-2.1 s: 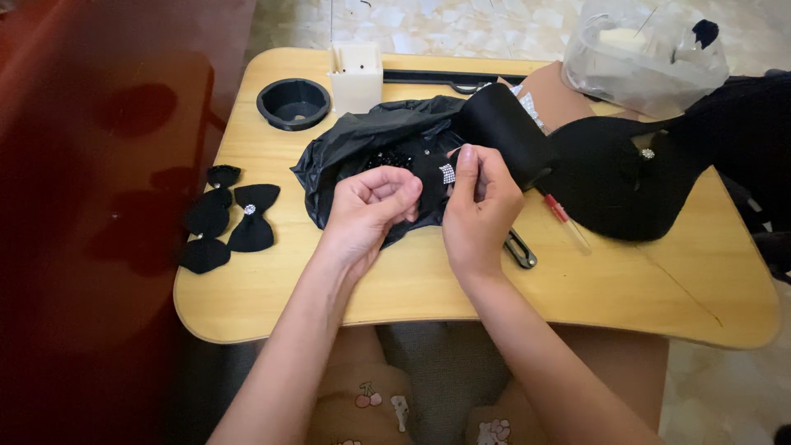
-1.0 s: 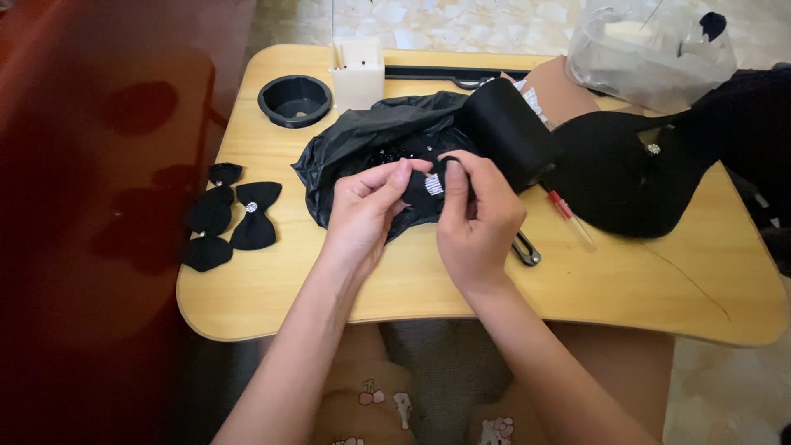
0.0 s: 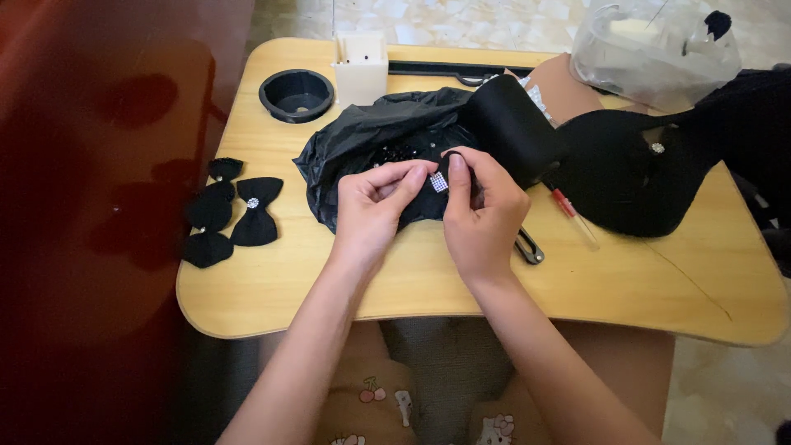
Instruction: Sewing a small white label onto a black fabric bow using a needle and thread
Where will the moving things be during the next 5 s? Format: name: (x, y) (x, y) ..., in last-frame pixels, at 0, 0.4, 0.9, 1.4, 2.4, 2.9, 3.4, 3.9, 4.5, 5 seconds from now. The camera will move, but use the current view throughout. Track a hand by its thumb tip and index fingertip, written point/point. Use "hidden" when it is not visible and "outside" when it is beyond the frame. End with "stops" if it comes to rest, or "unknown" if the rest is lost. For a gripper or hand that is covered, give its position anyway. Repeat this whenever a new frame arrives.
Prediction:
black fabric bow with white rhinestone band: (439, 182) (442, 186) (415, 190) (446, 189) (425, 196) (425, 204) (415, 207) (405, 198) (403, 185) (394, 180)
left hand: (427, 169)/(430, 160) (436, 184)/(421, 166) (393, 155)/(393, 142) (428, 181)/(429, 166) (433, 177)/(431, 158) (438, 179)/(436, 177) (435, 179)/(436, 182) (420, 167)/(422, 170) (409, 153)/(410, 157) (394, 143)/(402, 153)
right hand: (458, 156)/(443, 157) (461, 156)/(445, 158) (443, 159)/(444, 167) (474, 149)/(469, 160) (444, 160)/(443, 170) (441, 170)/(442, 179) (443, 177)/(443, 191) (438, 178)/(440, 194) (419, 177)/(432, 225) (469, 159)/(459, 196)

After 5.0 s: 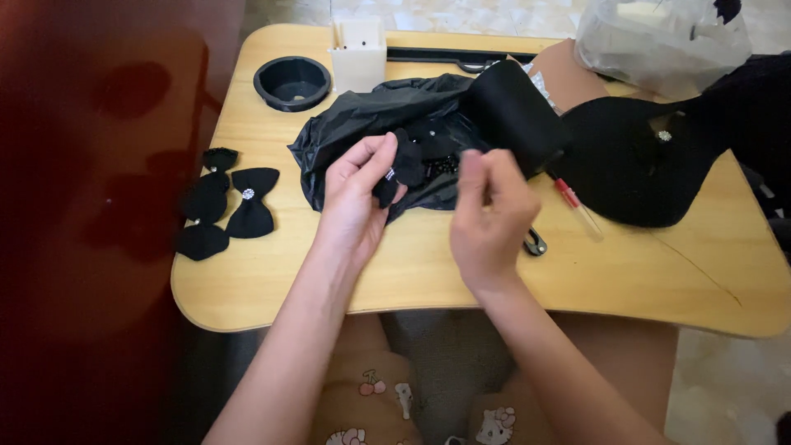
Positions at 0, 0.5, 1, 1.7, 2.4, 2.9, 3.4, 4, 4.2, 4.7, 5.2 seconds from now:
black fabric bow with white rhinestone band: (394, 172) (404, 189) (405, 191) (403, 190) (413, 193) (412, 186) (414, 172) (398, 154) (396, 154) (414, 173) (407, 174)
left hand: (394, 134)/(402, 145) (415, 153)/(415, 158) (423, 160)/(421, 168) (417, 155)/(413, 164) (425, 164)/(420, 174) (432, 171)/(413, 131) (431, 181)/(407, 139) (406, 153)/(383, 130) (407, 152)/(385, 128) (430, 176)/(417, 141) (421, 180)/(415, 143)
right hand: (472, 151)/(461, 188) (440, 157)/(430, 159) (437, 165)/(427, 165) (459, 158)/(459, 152) (469, 160)/(454, 166) (452, 154)/(438, 172) (486, 142)/(470, 163) (448, 151)/(438, 167) (474, 143)/(464, 153) (440, 151)/(431, 185) (492, 141)/(471, 172)

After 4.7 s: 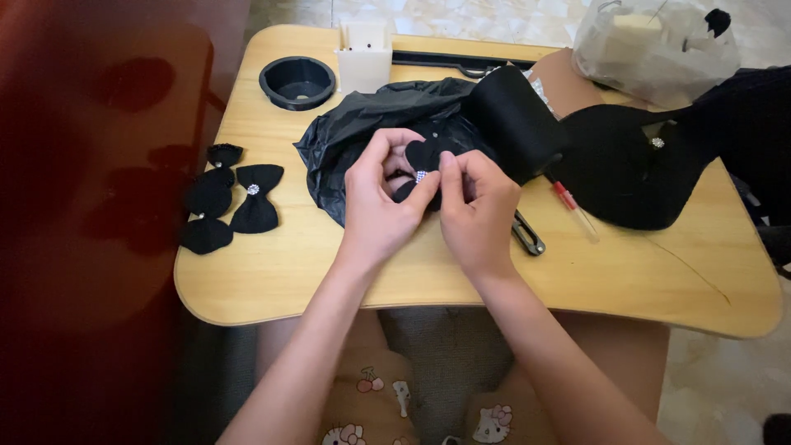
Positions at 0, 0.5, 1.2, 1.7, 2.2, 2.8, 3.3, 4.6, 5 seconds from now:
black fabric bow with white rhinestone band: (420, 173) (413, 174) (406, 165) stops
left hand: (435, 176)/(424, 142) (426, 180)/(422, 144) (405, 165)/(406, 136) (415, 170)/(417, 141) (406, 169)/(412, 139) (410, 171)/(415, 141) (415, 166)/(419, 146) (428, 180)/(422, 148) (427, 178)/(424, 150)
right hand: (446, 152)/(437, 185) (496, 143)/(475, 173) (453, 151)/(432, 152) (441, 155)/(433, 164) (514, 138)/(515, 170) (419, 176)/(435, 150) (425, 165)/(426, 160) (434, 172)/(436, 171) (463, 159)/(457, 168)

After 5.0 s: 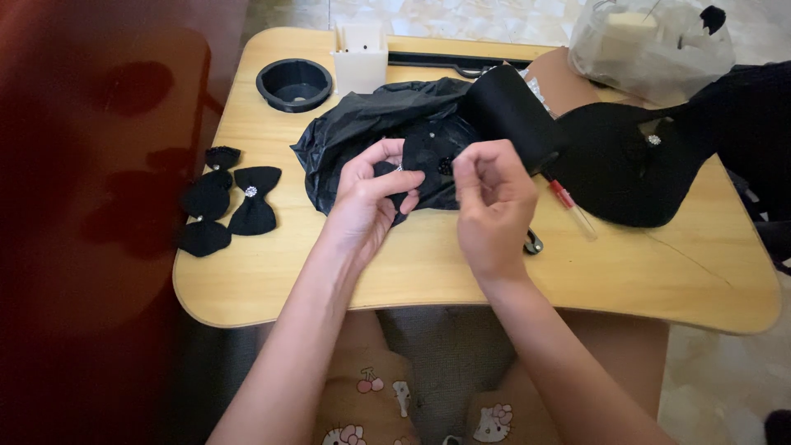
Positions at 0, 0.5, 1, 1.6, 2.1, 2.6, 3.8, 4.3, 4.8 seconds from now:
black fabric bow with white rhinestone band: (408, 167) (408, 169) (405, 173) (405, 178) (406, 176) (408, 174) (412, 184) (415, 192) (408, 196)
left hand: (424, 177)/(421, 149) (424, 179)/(419, 151) (432, 192)/(418, 190) (427, 185)/(414, 191) (427, 184)/(417, 194) (428, 180)/(416, 191) (425, 188)/(420, 194) (429, 197)/(443, 189) (416, 202)/(433, 207)
right hand: (460, 157)/(454, 166) (450, 161)/(441, 181) (477, 148)/(457, 191) (434, 170)/(440, 174) (447, 176)/(438, 173) (457, 163)/(446, 164) (455, 161)/(448, 182) (472, 158)/(463, 174) (441, 169)/(440, 182)

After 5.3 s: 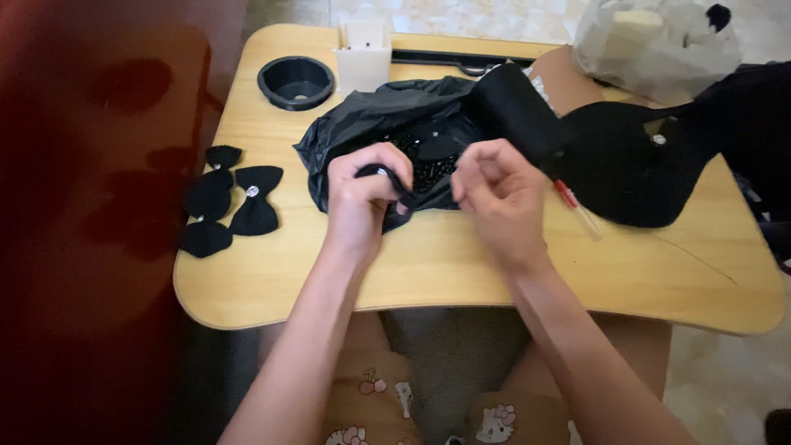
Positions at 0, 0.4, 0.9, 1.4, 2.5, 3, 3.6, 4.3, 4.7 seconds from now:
black fabric bow with white rhinestone band: (387, 179) (380, 174) (405, 161) (453, 162) (456, 176) (459, 177) (458, 178) (483, 159) (470, 162)
left hand: (401, 196)/(407, 185) (385, 187)/(390, 163) (423, 173)/(415, 156) (423, 156)/(429, 177) (423, 160)/(421, 159) (382, 146)/(388, 143) (428, 165)/(429, 163) (429, 164)/(431, 151) (447, 183)/(438, 189)
right hand: (463, 160)/(458, 169) (440, 171)/(434, 163) (456, 156)/(443, 149) (471, 147)/(459, 164) (464, 161)/(459, 181) (468, 162)/(459, 178) (467, 159)/(460, 179) (500, 142)/(488, 171) (486, 149)/(472, 169)

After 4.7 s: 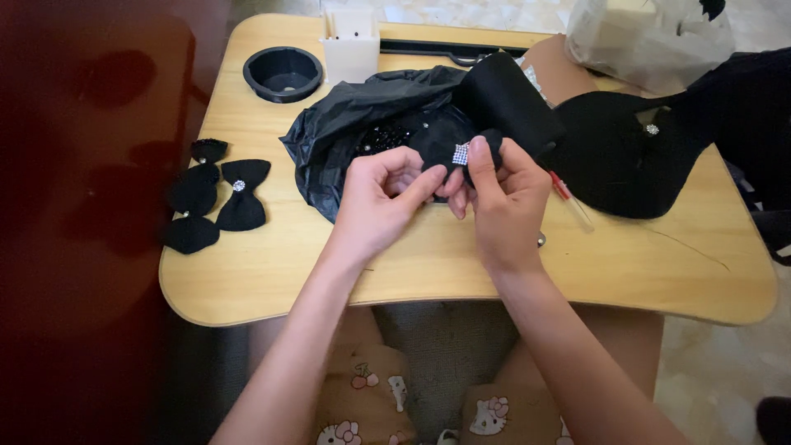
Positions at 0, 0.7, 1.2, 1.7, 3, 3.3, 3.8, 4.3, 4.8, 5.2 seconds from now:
black fabric bow with white rhinestone band: (461, 153) (485, 144) (463, 152) (476, 146) (479, 142) (467, 146) (458, 152) (436, 150) (439, 184) (437, 182)
left hand: (438, 175)/(429, 181) (436, 169)/(439, 172) (443, 175)/(444, 167) (432, 178)/(435, 173) (412, 180)/(419, 181) (424, 168)/(420, 158) (403, 163)/(411, 143) (407, 151)/(407, 148) (416, 174)/(413, 172) (410, 173)/(410, 169)
right hand: (478, 139)/(464, 161) (505, 133)/(490, 160) (479, 140)/(463, 144) (489, 137)/(474, 135) (494, 135)/(480, 134) (483, 138)/(472, 135) (472, 145)/(462, 139) (521, 130)/(484, 148) (449, 163)/(448, 181) (474, 139)/(462, 166)

